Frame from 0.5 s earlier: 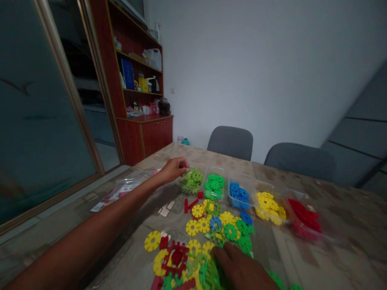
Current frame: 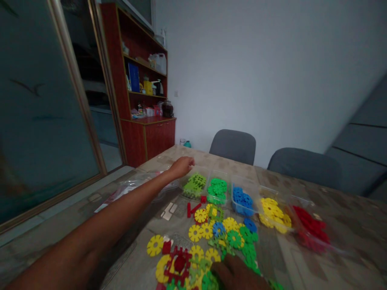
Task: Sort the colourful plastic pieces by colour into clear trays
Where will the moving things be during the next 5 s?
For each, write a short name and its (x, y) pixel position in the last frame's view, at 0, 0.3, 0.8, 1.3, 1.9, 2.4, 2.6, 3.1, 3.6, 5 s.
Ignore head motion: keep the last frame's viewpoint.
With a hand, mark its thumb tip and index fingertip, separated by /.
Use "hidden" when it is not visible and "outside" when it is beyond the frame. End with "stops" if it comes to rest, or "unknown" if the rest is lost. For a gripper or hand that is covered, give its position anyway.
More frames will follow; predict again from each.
bunch of lime green square pieces: (218, 276) (222, 275) (228, 273) (223, 229) (194, 182) (193, 185) (193, 184) stops
left hand: (196, 168)/(195, 164) (197, 176)/(196, 173) (190, 179)/(195, 179) (180, 182)/(185, 181) (182, 185)/(188, 180) (184, 190)/(190, 186) (186, 191)/(190, 185) (186, 189)/(190, 178) (186, 194)/(191, 180) (187, 195)/(191, 183)

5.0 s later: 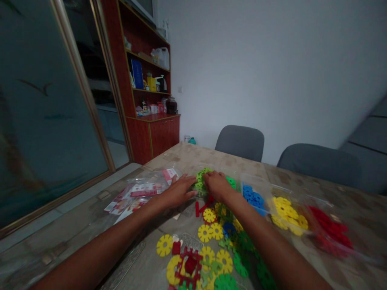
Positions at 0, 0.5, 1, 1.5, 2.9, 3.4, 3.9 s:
left hand: (195, 193)/(199, 182) (195, 187)/(198, 179) (195, 192)/(199, 180) (192, 185)/(196, 182) (208, 170)/(206, 167) (205, 187)/(205, 184) (205, 180)/(208, 180)

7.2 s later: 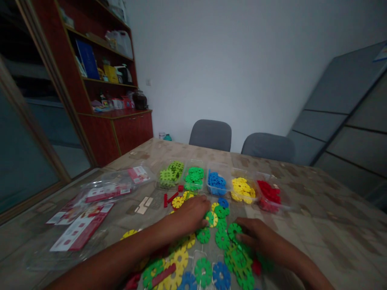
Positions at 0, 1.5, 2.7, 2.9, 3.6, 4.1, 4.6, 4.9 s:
bunch of green flower discs: hidden hidden hidden (219, 233) (220, 233) (220, 233) (218, 219) (195, 174)
small bunch of green flower discs: (235, 232) (222, 218) (224, 220) (230, 216) (234, 230) (232, 230) (234, 220) (214, 181)
left hand: (207, 225)/(209, 215) (206, 235)/(209, 227) (210, 253)/(214, 241) (206, 239)/(211, 237) (215, 245)/(218, 228) (216, 248)/(220, 229) (214, 225)/(216, 214) (192, 174)/(194, 170)
right hand: (239, 237)/(239, 241) (230, 229)/(218, 212) (227, 216)/(223, 220) (234, 211)/(233, 218) (242, 239)/(235, 225) (237, 241)/(227, 230) (234, 226)/(228, 220) (211, 184)/(211, 182)

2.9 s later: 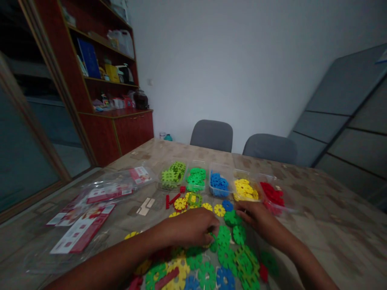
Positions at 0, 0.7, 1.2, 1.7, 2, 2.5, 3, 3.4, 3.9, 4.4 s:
bunch of green flower discs: (223, 236) (222, 236) (222, 236) (221, 221) (197, 175) stops
small bunch of green flower discs: (233, 218) (237, 233) (235, 232) (237, 222) (216, 182) hidden hidden hidden hidden hidden
lime green square frame piece: (246, 262) (246, 262) (246, 262) (246, 262) (246, 262) (246, 262) (246, 262) (243, 257) (237, 253) (236, 249)
left hand: (209, 242)/(214, 240) (218, 248)/(221, 230) (219, 251)/(222, 231) (217, 227)/(219, 216) (194, 175)/(196, 171) (195, 180)/(200, 179) (213, 281)/(223, 256) (200, 217)/(204, 215) (191, 227)/(198, 218) (195, 235)/(201, 226)
right hand: (237, 214)/(236, 220) (245, 242)/(238, 228) (240, 244)/(230, 232) (237, 229)/(231, 222) (214, 186)/(213, 184) (221, 195)/(217, 196) (273, 280)/(254, 248) (259, 278)/(240, 251) (247, 268)/(238, 248) (246, 260)/(237, 232)

